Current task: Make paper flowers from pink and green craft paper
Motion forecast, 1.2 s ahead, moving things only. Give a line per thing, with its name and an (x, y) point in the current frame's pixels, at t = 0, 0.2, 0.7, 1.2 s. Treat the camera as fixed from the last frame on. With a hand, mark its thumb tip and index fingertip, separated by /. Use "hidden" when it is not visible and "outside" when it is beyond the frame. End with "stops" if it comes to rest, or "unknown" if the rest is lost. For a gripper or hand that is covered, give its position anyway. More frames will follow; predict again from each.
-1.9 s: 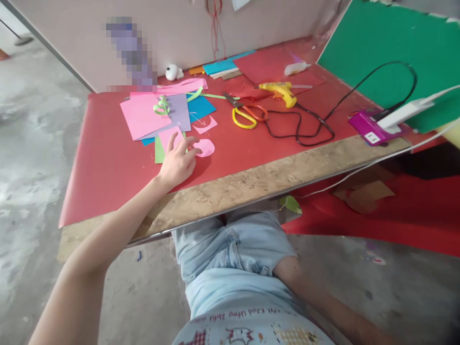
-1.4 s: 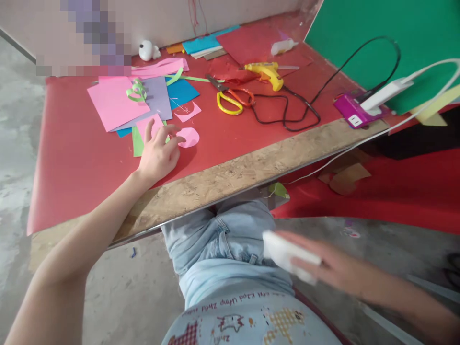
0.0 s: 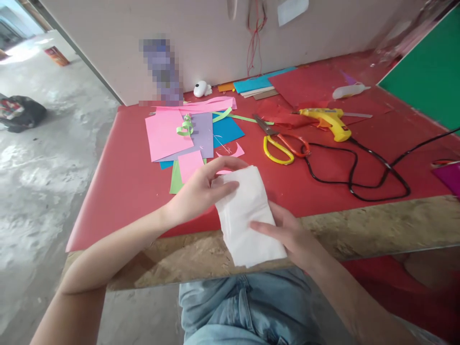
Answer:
stack of white tissues: (248, 217) (253, 223) (250, 227) (240, 232)
single white tissue: hidden hidden (255, 228) (245, 221)
left hand: (233, 182)/(245, 170) (237, 188)/(246, 175) (246, 220)/(257, 228) (240, 201)/(245, 209)
right hand: (248, 223)/(236, 205) (256, 203)/(242, 196) (260, 200)/(235, 191) (272, 220)/(234, 193)

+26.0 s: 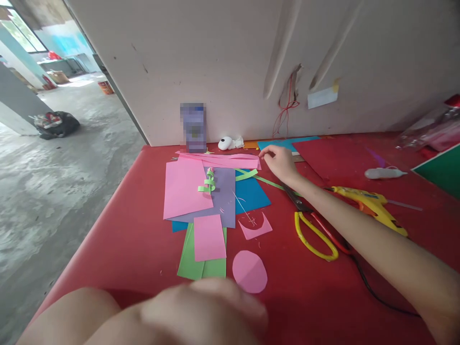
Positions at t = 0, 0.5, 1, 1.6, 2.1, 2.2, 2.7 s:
right hand: (255, 152)/(259, 152) (243, 271)/(247, 248) (262, 257)/(259, 255) (261, 248)/(255, 241) (260, 261)/(250, 246) (261, 261)/(252, 246) (266, 235)/(278, 244)

